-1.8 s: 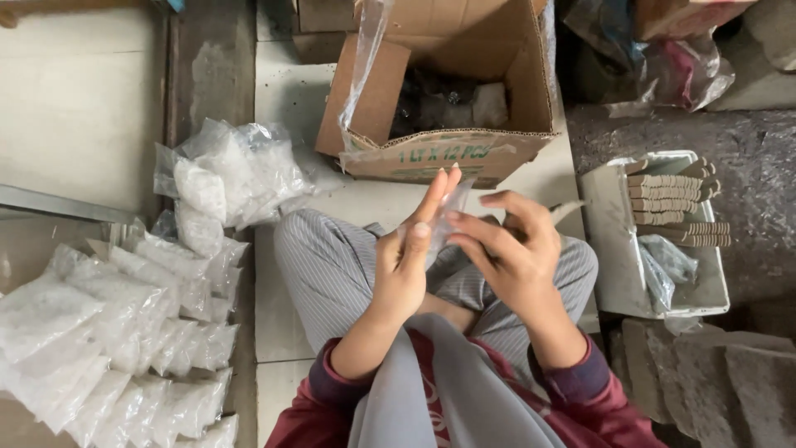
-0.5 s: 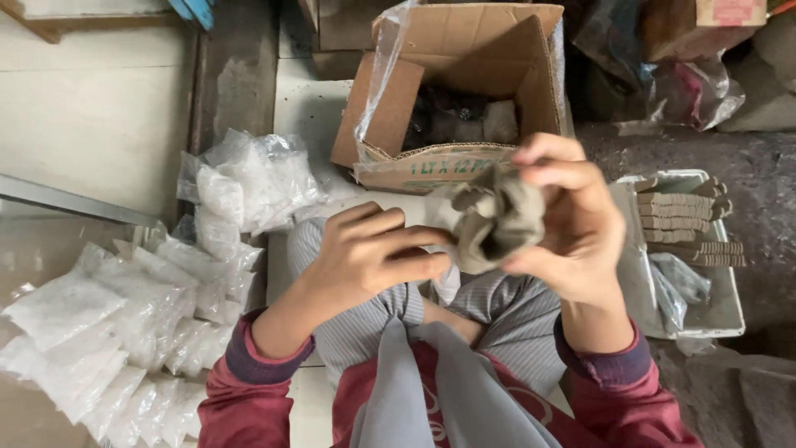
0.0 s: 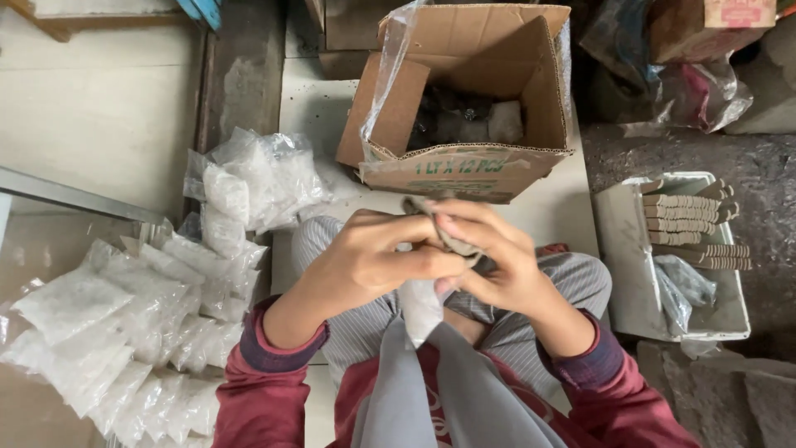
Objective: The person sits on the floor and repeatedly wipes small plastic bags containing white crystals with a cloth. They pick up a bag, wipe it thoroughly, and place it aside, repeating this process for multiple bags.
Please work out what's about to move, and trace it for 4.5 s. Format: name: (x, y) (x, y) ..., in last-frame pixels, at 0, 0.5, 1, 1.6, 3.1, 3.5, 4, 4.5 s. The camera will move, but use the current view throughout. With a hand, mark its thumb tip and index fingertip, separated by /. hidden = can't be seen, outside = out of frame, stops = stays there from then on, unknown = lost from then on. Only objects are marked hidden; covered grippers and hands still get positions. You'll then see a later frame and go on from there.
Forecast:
small clear plastic bag of white crystals: (420, 305) (421, 280) (439, 257) (436, 288) (448, 288) (455, 288) (460, 293) (460, 309)
olive-grey wiping cloth: (454, 234) (490, 229) (479, 275) (466, 292) (493, 269) (502, 278) (479, 243) (484, 277)
left hand: (457, 267)/(459, 277) (466, 231)/(467, 238) (471, 252)/(465, 232) (467, 239)/(458, 246) (458, 236)/(466, 220) (466, 237)/(475, 213) (442, 241)/(468, 203) (474, 259)/(491, 213)
right hand: (434, 275)/(437, 214) (469, 249)/(476, 239) (464, 241)/(462, 216) (459, 260)/(465, 219) (466, 291)/(463, 216) (477, 293)/(472, 228) (502, 251)/(490, 217) (474, 272)/(475, 249)

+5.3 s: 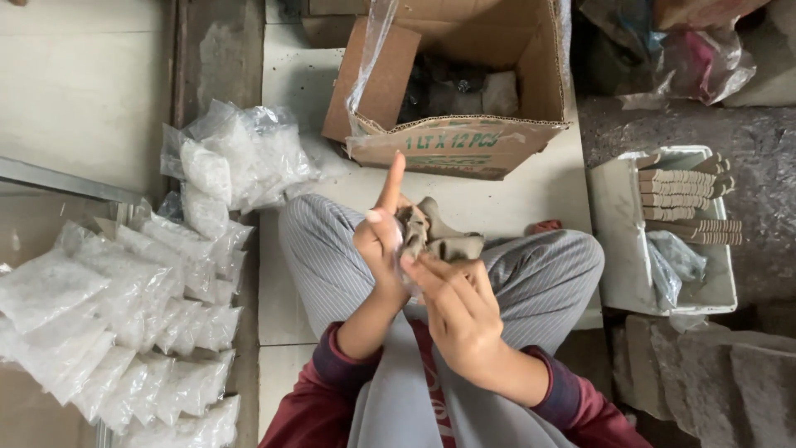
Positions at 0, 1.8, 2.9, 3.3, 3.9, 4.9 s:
small clear plastic bag of white crystals: (403, 259) (467, 213) (427, 250) (419, 222) (415, 223) (400, 203)
olive-grey wiping cloth: (435, 236) hidden (446, 165) (463, 225) (473, 250) (466, 230)
left hand: (379, 205)/(405, 159) (457, 282)/(428, 244) (390, 219)/(420, 175) (374, 194)/(411, 145) (357, 181)/(405, 173) (333, 180)/(361, 143)
right hand: (423, 281)/(409, 261) (550, 221)/(541, 209) (453, 199)/(436, 161) (460, 234)/(453, 212) (477, 252)/(475, 258) (472, 242)/(460, 235)

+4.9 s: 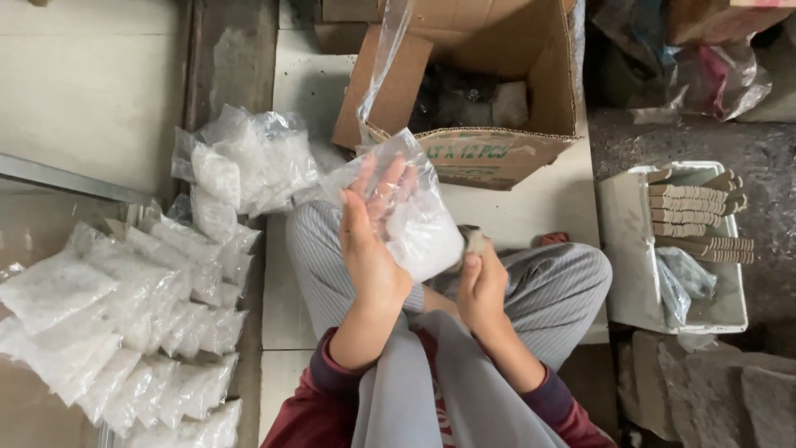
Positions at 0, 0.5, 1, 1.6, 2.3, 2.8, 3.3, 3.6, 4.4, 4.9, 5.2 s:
small clear plastic bag of white crystals: (408, 218) (415, 216) (436, 188) (414, 241) (368, 232) (368, 234) (364, 235) (367, 234) (383, 236) stops
olive-grey wiping cloth: (473, 243) (482, 258) (430, 237) (470, 257) (441, 252) (444, 243) (460, 246) (448, 286) (440, 312) stops
left hand: (342, 194)/(370, 156) (390, 198)/(402, 172) (414, 236)/(443, 214) (366, 213)/(414, 178) (300, 229)/(321, 174) (300, 240)/(312, 184) (285, 229)/(289, 179) (294, 222)/(295, 175) (309, 218)/(321, 173) stops
right hand: (478, 255)/(466, 246) (456, 301)/(466, 285) (441, 278)/(439, 220) (496, 257)/(468, 252) (457, 251)/(436, 252) (444, 247)/(428, 242) (474, 247)/(452, 235) (471, 263)/(443, 254) (441, 271)/(450, 283) (440, 270)/(440, 277) (440, 270)/(440, 277)

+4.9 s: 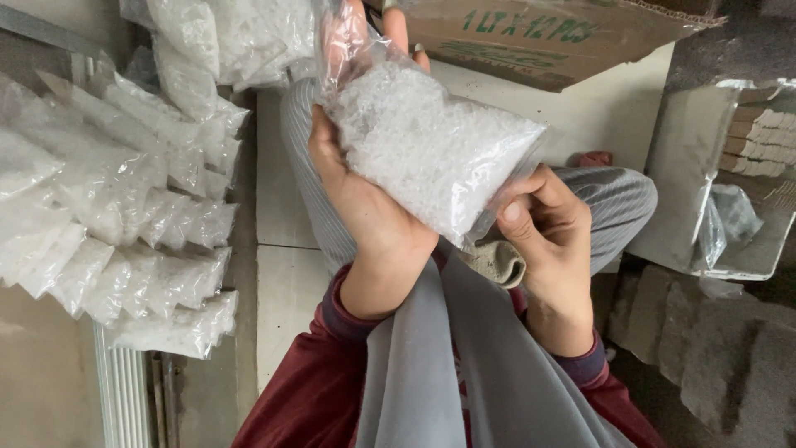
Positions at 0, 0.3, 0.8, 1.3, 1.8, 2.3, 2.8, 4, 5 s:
olive-grey wiping cloth: (495, 261) (494, 261) (492, 257) (488, 253) (483, 255) (477, 262) (476, 261) (482, 256) (494, 265)
left hand: (318, 101)/(339, 29) (316, 99)/(339, 22) (319, 101)/(344, 22) (322, 102)/(351, 28) (327, 101)/(357, 31) (331, 109)/(356, 48) (328, 111)/(354, 47) (330, 111)/(362, 42) (321, 113)/(350, 39)
right hand: (506, 205)/(498, 209) (507, 205)/(496, 210) (505, 205)/(496, 212) (505, 200)/(505, 202) (504, 197)/(499, 199) (519, 203)/(490, 227) (500, 201)/(492, 221) (501, 202)/(481, 210) (496, 203)/(497, 202)

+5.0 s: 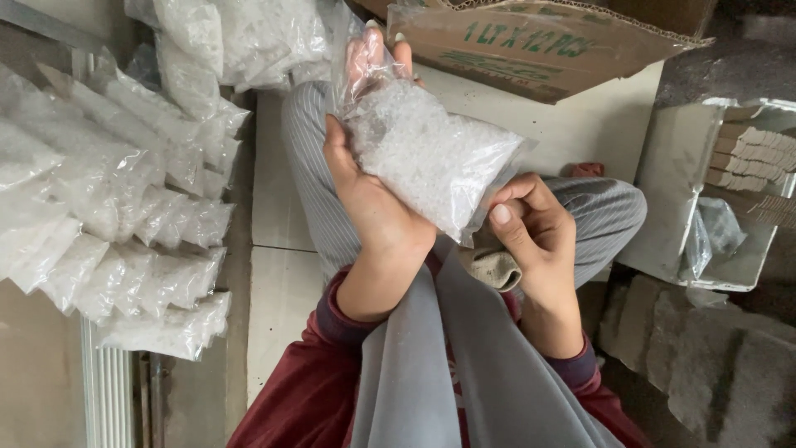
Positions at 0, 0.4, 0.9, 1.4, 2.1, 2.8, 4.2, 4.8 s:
small clear plastic bag of white crystals: (425, 152) (427, 152) (424, 153) (421, 152) (427, 161) (431, 161) (524, 214) (547, 194)
olive-grey wiping cloth: (493, 268) (493, 269) (493, 268) (491, 264) (434, 217) (433, 221) (553, 169) (535, 181)
left hand: (330, 115)/(359, 45) (331, 116)/(360, 48) (329, 117)/(359, 47) (325, 120)/(356, 47) (383, 154)/(377, 196) (425, 165)/(420, 182) (517, 193)/(535, 203) (514, 187)/(529, 200)
right hand: (496, 208)/(497, 207) (497, 207)/(500, 213) (497, 206)/(501, 214) (490, 203)/(488, 208) (437, 166)/(435, 169) (426, 180)/(426, 181) (535, 222)/(542, 204) (524, 250)/(505, 229)

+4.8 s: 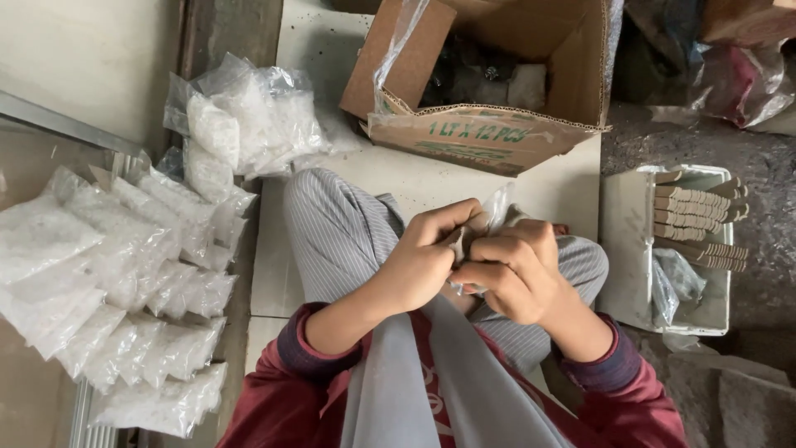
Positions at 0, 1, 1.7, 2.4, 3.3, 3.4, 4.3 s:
small clear plastic bag of white crystals: (483, 243) (463, 261) (477, 249) (466, 271) (440, 211) (440, 211) (434, 246)
olive-grey wiping cloth: (473, 234) (475, 217) (489, 249) (492, 206) (498, 199) (509, 189) (468, 214)
left hand: (462, 240)/(471, 248) (459, 228)/(456, 267) (485, 249)/(475, 259) (476, 253)/(466, 270) (375, 187)/(397, 219) (373, 180)/(390, 213) (396, 195)/(456, 187)
right hand: (468, 284)/(455, 271) (481, 235)/(476, 226) (511, 259)/(518, 231) (495, 239)/(481, 242) (486, 220)/(500, 178) (490, 214)/(501, 177) (511, 244)/(509, 213)

